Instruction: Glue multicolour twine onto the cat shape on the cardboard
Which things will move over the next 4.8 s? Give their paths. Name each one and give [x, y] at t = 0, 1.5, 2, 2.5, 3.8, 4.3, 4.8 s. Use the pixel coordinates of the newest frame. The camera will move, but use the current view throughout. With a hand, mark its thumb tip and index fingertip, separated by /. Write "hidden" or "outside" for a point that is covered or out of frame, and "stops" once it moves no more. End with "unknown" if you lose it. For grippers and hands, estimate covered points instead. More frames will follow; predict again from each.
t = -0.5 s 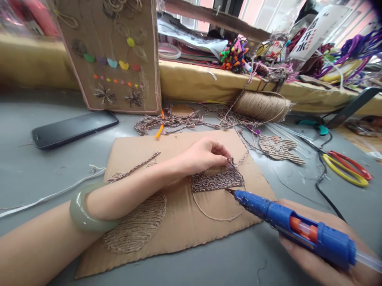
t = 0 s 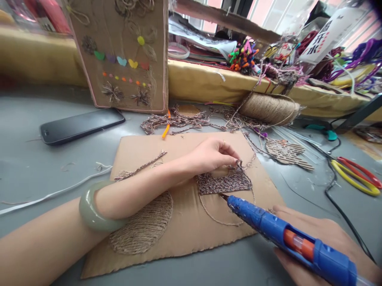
blue hot glue gun: [289, 238] hidden hidden hidden [305, 224] [275, 227] [331, 153]
left hand: [236, 163]/[241, 164] [236, 162]/[241, 164] [238, 162]/[238, 163] [237, 162]/[238, 163] [236, 164]/[237, 164] [237, 163]/[240, 164] [239, 153]/[232, 159]

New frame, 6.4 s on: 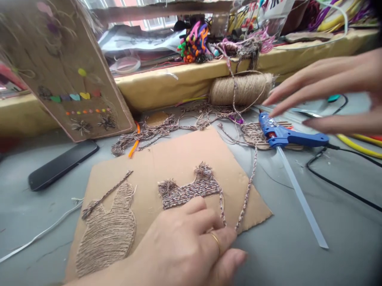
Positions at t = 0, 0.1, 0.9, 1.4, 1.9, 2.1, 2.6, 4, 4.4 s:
long multicolour twine strand: [240, 222] [234, 224] [223, 209] [222, 208] [222, 206] [222, 207] [220, 207] [212, 200] [191, 209]
left hand: [236, 246]/[231, 246] [239, 250]/[222, 253] [208, 207]/[216, 203] [207, 206]/[214, 205] [208, 204]/[212, 204] [208, 196]/[204, 212] [200, 201]/[210, 197] [191, 210]/[202, 194] [155, 216]/[171, 216]

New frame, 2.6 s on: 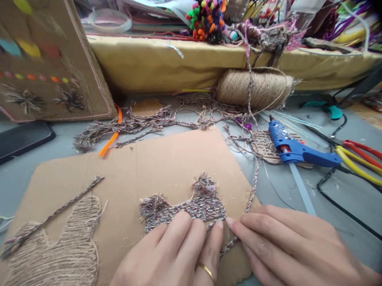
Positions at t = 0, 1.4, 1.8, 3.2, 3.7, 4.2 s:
long multicolour twine strand: [229, 246] [219, 235] [190, 247] [184, 233] [184, 236] [167, 242]
left hand: [202, 236]/[213, 223] [189, 254]/[206, 225] [132, 260]/[158, 259] [123, 263]/[146, 247] [111, 282]/[142, 245] [117, 278]/[145, 242]
right hand: [255, 244]/[230, 223] [250, 238]/[228, 223] [247, 243]/[225, 222] [249, 233]/[224, 222] [251, 233]/[226, 219] [227, 250]/[190, 237]

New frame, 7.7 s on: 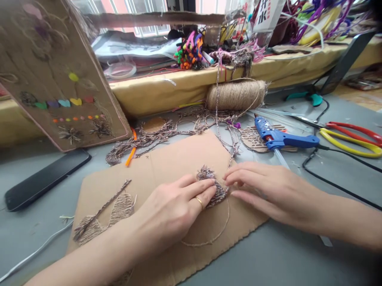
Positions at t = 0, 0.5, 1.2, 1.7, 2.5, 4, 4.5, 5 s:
long multicolour twine strand: [227, 191] [218, 212] [210, 215] [215, 212] [214, 212] [194, 222] [203, 211] [203, 204]
left hand: [204, 198]/[217, 186] [191, 186]/[212, 176] [157, 196]/[162, 195] [180, 230]/[197, 218] [179, 274]/[201, 242] unknown
right hand: [237, 189]/[230, 188] [222, 182]/[223, 184] [236, 169]/[237, 175] [226, 177]/[219, 181] [227, 181]/[226, 187] [201, 235]/[199, 232] [217, 214]/[220, 217] [227, 206]/[208, 203]

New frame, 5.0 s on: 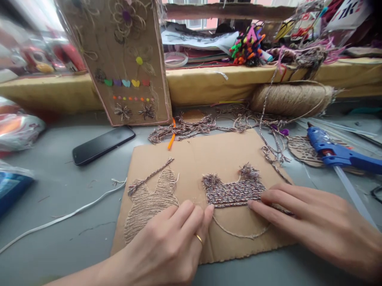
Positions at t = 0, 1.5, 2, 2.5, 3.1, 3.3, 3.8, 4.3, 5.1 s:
blue hot glue gun: [331, 152] [331, 152] [336, 153] outside outside hidden hidden outside [291, 242]
long multicolour twine strand: [233, 204] [276, 203] [276, 203] [278, 202] [278, 201] [284, 201] [290, 201] [233, 150] [212, 139]
right hand: [281, 213]/[254, 205] [379, 173]/[360, 147] [357, 168]/[337, 150] outside outside unknown

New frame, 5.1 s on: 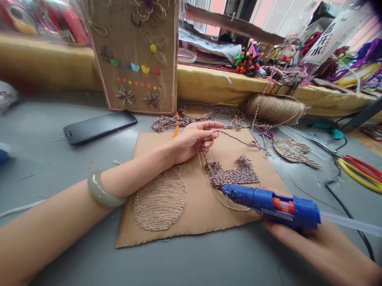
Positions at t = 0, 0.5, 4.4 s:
blue hot glue gun: [278, 207] [279, 209] [359, 219]
right hand: [265, 222]/[253, 204] [266, 225]/[253, 195] [345, 229]/[333, 201]

